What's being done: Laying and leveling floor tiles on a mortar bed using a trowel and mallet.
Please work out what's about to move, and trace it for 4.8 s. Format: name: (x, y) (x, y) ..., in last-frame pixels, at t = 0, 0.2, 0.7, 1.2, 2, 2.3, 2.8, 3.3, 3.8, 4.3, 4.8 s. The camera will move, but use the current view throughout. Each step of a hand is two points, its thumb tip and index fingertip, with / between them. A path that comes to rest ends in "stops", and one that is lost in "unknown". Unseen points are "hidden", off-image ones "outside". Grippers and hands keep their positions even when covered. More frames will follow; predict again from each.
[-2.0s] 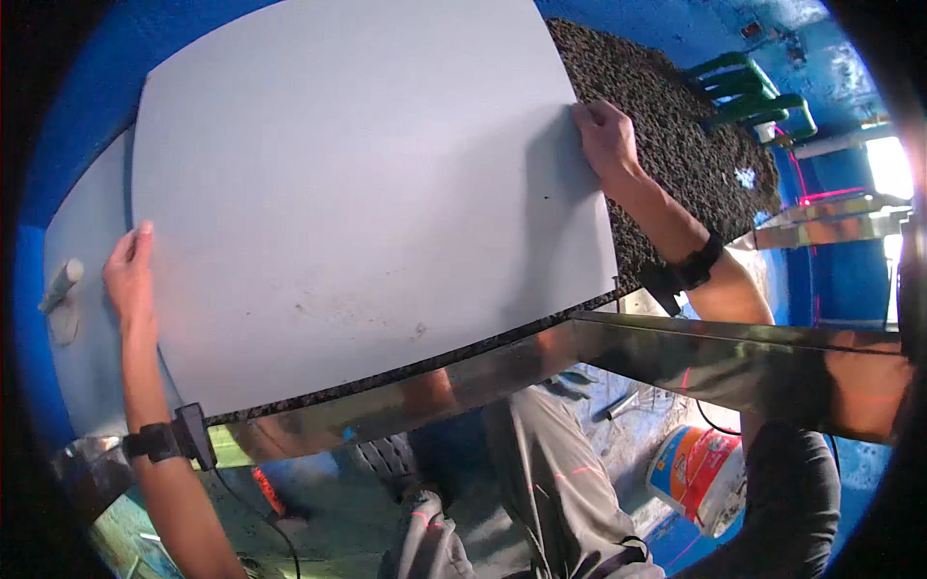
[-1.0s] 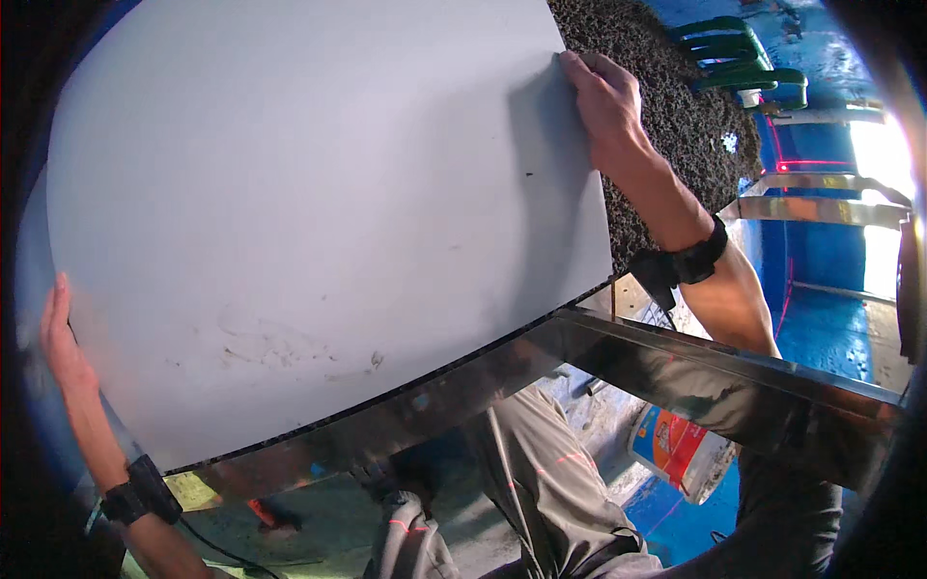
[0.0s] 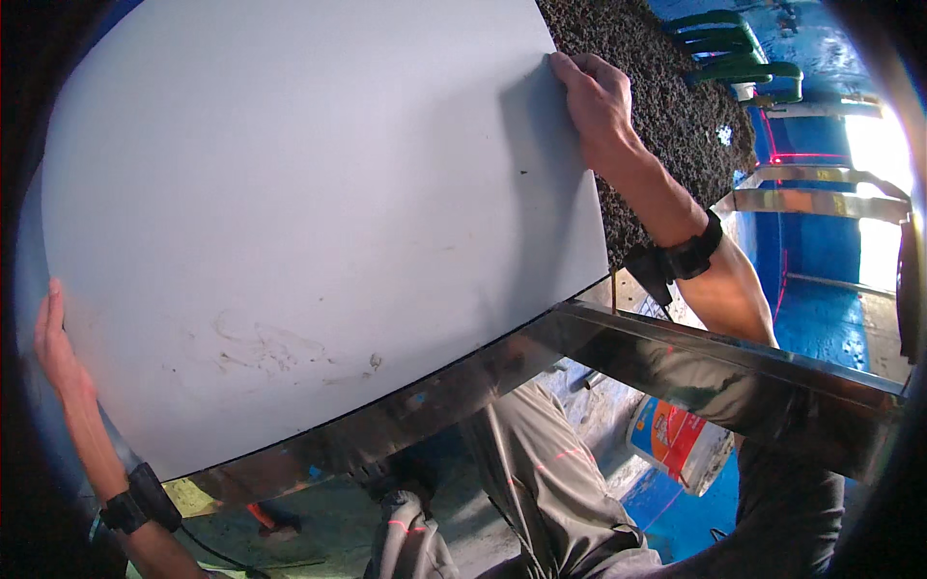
large white floor tile: (314, 217) (315, 220) (314, 219) (312, 216) (289, 205) (294, 196) (294, 136) (310, 105) (289, 125) (280, 202) (280, 202)
left hand: (53, 290)/(57, 279) (54, 289)/(58, 279) (55, 285)/(59, 280) (58, 273)/(62, 274) (73, 250)/(67, 259) (82, 248)/(79, 261) (99, 261)/(96, 260) (134, 140)/(93, 160) (128, 152)/(98, 161) (257, 324)/(245, 319) (495, 395)/(486, 398)
right hand: (553, 57)/(551, 65) (550, 59)/(549, 69) (543, 66)/(545, 73) (542, 68)/(548, 71) (560, 62)/(562, 57) (560, 66)/(560, 64) (571, 71)/(569, 71) (605, 128)/(588, 121) (585, 147)/(569, 136) (660, 201)/(651, 188) (621, 322)/(623, 313)

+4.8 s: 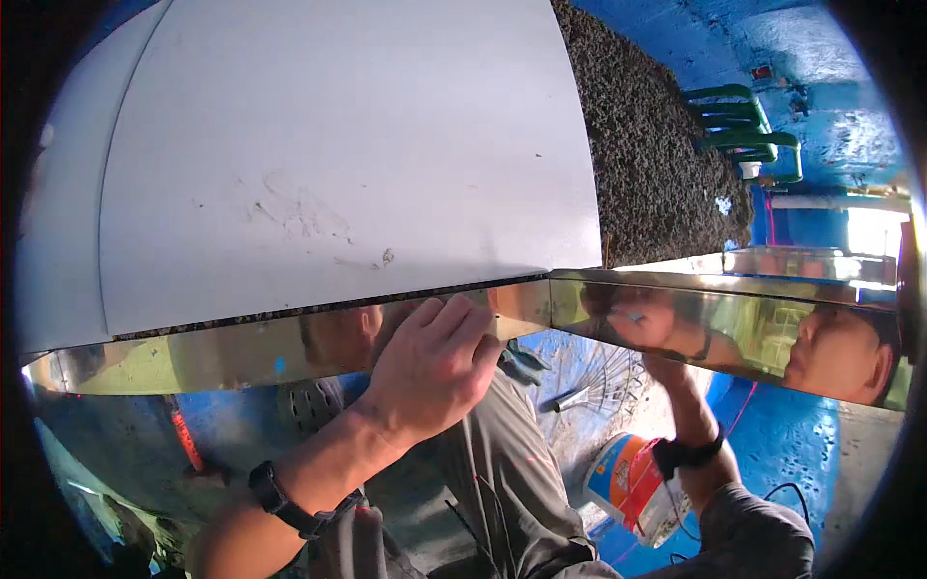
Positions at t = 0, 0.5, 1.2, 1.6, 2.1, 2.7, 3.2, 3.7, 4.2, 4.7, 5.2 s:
round-headed mallet with wooden handle: hidden hidden hidden hidden hidden hidden outside (531, 119) (500, 165) (516, 136) (494, 136)
left hand: (484, 355)/(477, 351) (450, 369)/(469, 312) (434, 320)/(452, 270) (435, 319)/(453, 266) (318, 320)/(302, 271) unknown
right hand: (607, 327)/(610, 319) (546, 353)/(558, 356) (551, 283)/(550, 286) (540, 303)/(545, 306) (509, 356)/(519, 373) (486, 378)/(489, 368) (148, 245)/(222, 184) (498, 218)/(501, 201) (486, 210)/(479, 199) (495, 184)/(482, 168) (481, 240)/(489, 203)

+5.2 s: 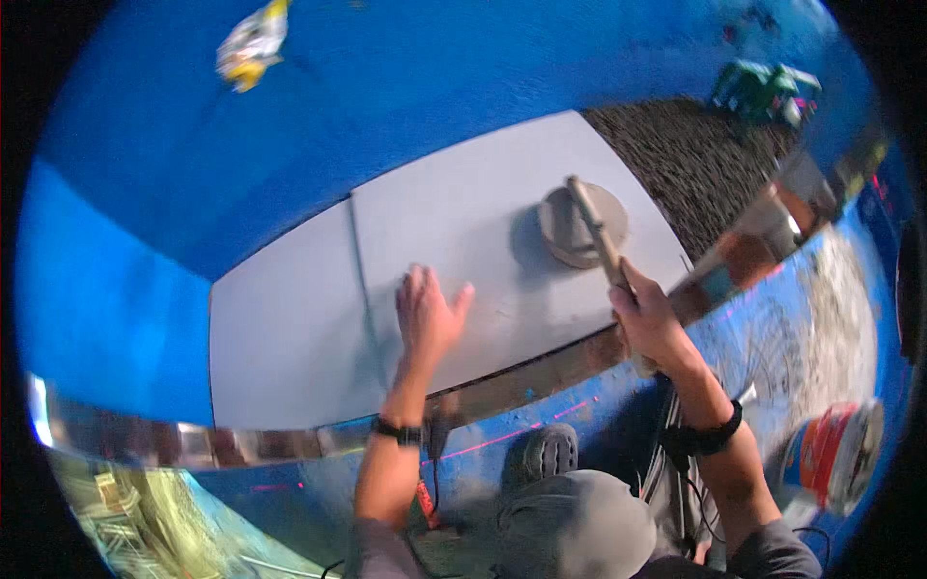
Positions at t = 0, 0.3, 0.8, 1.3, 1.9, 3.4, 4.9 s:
round-headed mallet with wooden handle: (595, 234) (526, 134) (466, 153) (496, 130) (534, 191) (543, 205) (543, 205)
left hand: (469, 291)/(427, 269) (425, 249)/(379, 249) (428, 248)/(382, 248) (429, 252)/(382, 248) (547, 372)/(539, 339) (424, 405)/(398, 393) (397, 374)/(351, 356)
right hand: (613, 289)/(611, 269) (582, 188)/(578, 151) (513, 173)/(510, 169) (533, 161)/(531, 152) (562, 206)/(562, 195) (632, 268)/(633, 253) (673, 246)/(677, 239)

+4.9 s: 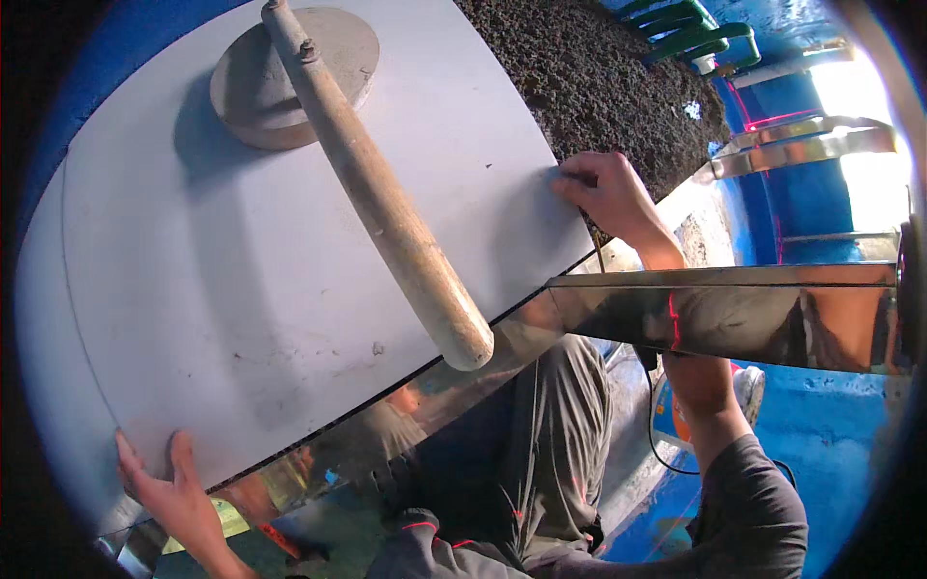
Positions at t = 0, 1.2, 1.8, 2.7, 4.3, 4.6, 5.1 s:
left hand: (170, 436)/(116, 429) (247, 450)/(195, 411) (450, 423)/(443, 375) (279, 505)/(264, 501) outside outside outside
right hand: (554, 186)/(559, 174) (569, 180)/(577, 173) (618, 320)/(628, 294) (637, 369)/(638, 371) (615, 279)/(604, 266) (582, 313)/(572, 301) (546, 364)/(547, 351)

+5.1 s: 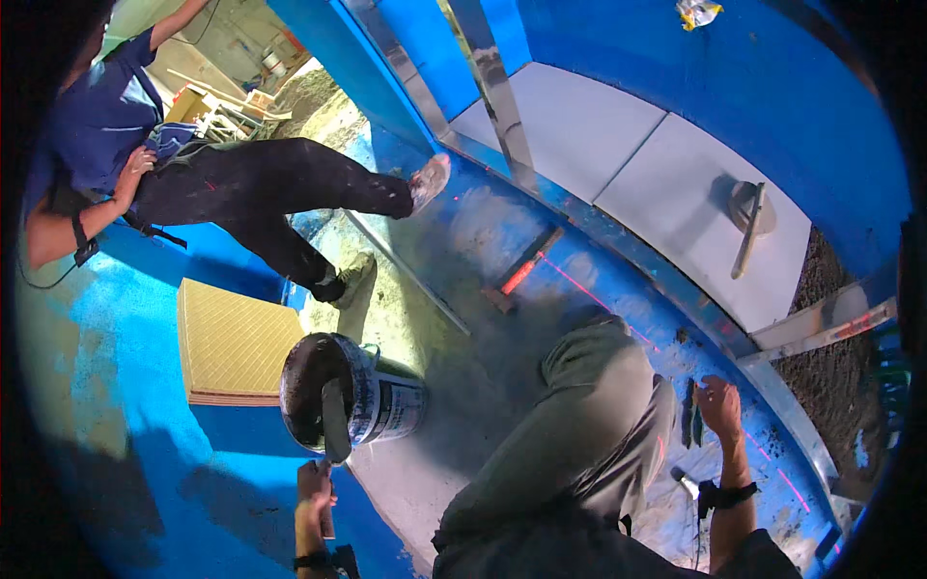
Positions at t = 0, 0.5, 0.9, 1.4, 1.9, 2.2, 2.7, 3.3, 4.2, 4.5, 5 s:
steel trowel with wooden handle: (333, 441) (330, 489) (331, 461) (369, 480) (530, 221) (661, 197) (654, 248) stops
left hand: (325, 459)/(327, 477) (332, 525)/(331, 517) (341, 501)/(343, 499) (367, 443)/(372, 437) (520, 294)/(518, 290) (636, 262)/(639, 249) (555, 297)/(552, 289) (579, 202)/(586, 189) (579, 224)/(580, 211) (582, 229)/(583, 213) (590, 238)/(590, 223)
right hand: (701, 388)/(705, 389) (692, 403)/(695, 400) (682, 413)/(685, 407) (678, 417)/(682, 411) (613, 326)/(613, 313) (652, 282)/(657, 246) (673, 314)/(676, 276) stops

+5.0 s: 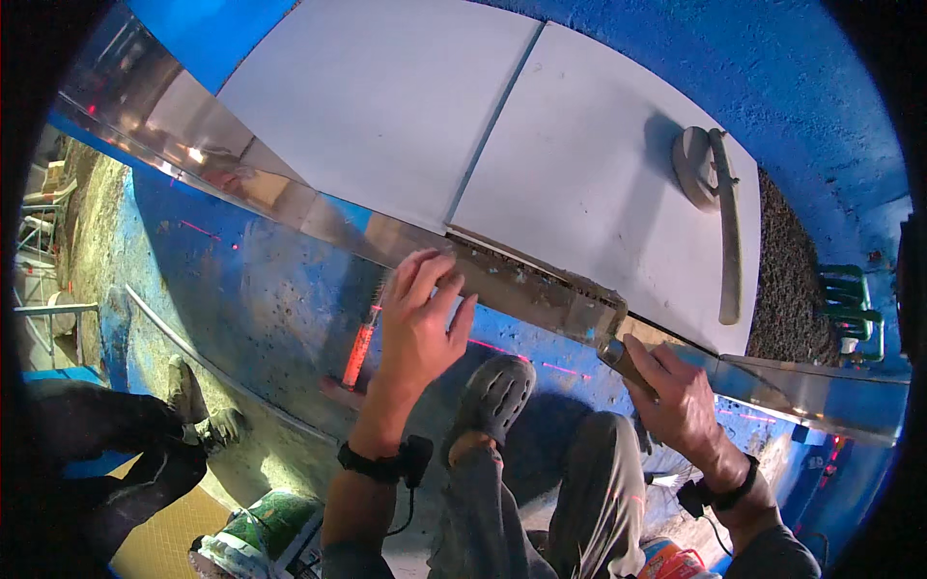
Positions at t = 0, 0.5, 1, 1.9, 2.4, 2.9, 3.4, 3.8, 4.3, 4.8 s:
steel trowel with wooden handle: (582, 289) (586, 298) (620, 316) (690, 344) (716, 340) (739, 348) (756, 348) (773, 357) (793, 365) (801, 367)
left hand: (464, 297)/(458, 271) (485, 310)/(468, 280) (499, 321)/(481, 273) (537, 336)/(539, 282) (543, 337)/(544, 282) (570, 352)/(583, 309) (586, 359)/(604, 319) (603, 374)/(624, 331) (596, 360)/(618, 323) (595, 358)/(616, 321)
right hand: (634, 386)/(631, 342) (637, 389)/(631, 345) (664, 398)/(664, 367) (719, 423)/(723, 392) (763, 464)/(798, 415) (815, 427)/(788, 439) (812, 445)/(789, 442) (824, 445)/(801, 449) (824, 440)/(812, 442) (825, 436)/(811, 439)

